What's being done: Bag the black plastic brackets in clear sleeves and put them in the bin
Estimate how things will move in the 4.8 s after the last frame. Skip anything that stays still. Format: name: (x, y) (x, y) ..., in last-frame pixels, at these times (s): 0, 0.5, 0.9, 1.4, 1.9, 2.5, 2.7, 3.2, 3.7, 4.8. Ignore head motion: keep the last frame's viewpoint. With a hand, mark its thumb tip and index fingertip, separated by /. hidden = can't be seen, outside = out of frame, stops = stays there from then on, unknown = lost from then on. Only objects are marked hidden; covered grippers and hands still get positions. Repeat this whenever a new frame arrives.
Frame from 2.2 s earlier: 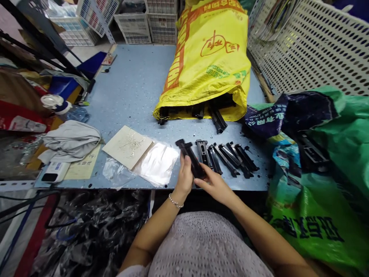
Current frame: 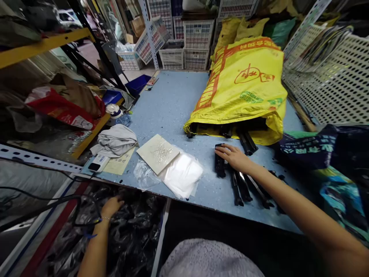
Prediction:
black plastic bracket: (220, 160) (213, 146) (213, 163) (204, 174) (193, 184) (184, 178) (174, 180) (178, 174) (177, 181) hidden
clear plastic sleeve: (183, 175) (183, 175) (187, 171) (185, 174) (175, 168) (178, 173) (172, 178) (176, 176) (176, 178) hidden
right hand: (228, 157)/(214, 152) (220, 152)/(222, 148) (217, 175)/(209, 173) (211, 187)/(204, 185) (202, 189)/(197, 197) (191, 196)/(191, 186) (187, 202)/(187, 185) (186, 189)/(188, 171) (187, 190)/(182, 179) (241, 194)/(245, 182)

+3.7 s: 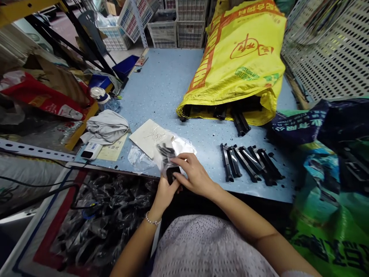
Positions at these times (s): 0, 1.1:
right hand: (179, 169)/(173, 159) (232, 171)/(236, 161)

